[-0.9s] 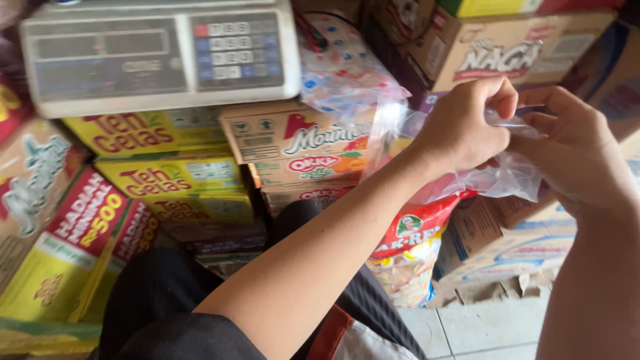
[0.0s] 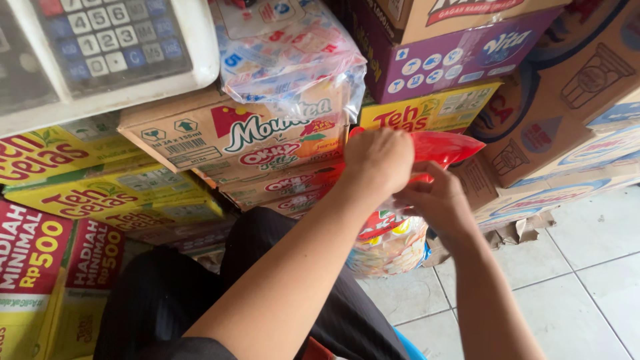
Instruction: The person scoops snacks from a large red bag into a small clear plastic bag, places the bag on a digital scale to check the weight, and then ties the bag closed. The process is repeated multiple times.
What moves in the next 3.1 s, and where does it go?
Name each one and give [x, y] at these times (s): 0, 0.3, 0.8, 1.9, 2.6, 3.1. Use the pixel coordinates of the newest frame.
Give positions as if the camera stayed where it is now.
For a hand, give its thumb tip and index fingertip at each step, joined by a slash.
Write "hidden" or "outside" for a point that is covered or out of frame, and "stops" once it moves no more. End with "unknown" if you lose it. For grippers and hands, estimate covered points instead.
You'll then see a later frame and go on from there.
small clear plastic bag: [388, 207] [378, 207] [382, 193] [371, 207] [399, 221] [384, 217]
left hand: [396, 160]/[396, 158] [366, 180]/[367, 175] [374, 173]/[372, 169] [356, 192]/[355, 194] [387, 212]/[386, 208] [370, 215]/[366, 211]
right hand: [396, 190]/[402, 172] [388, 189]/[389, 180] [383, 185]/[383, 171] [393, 223]/[398, 217] [388, 235]/[391, 229] [389, 236]/[391, 228]

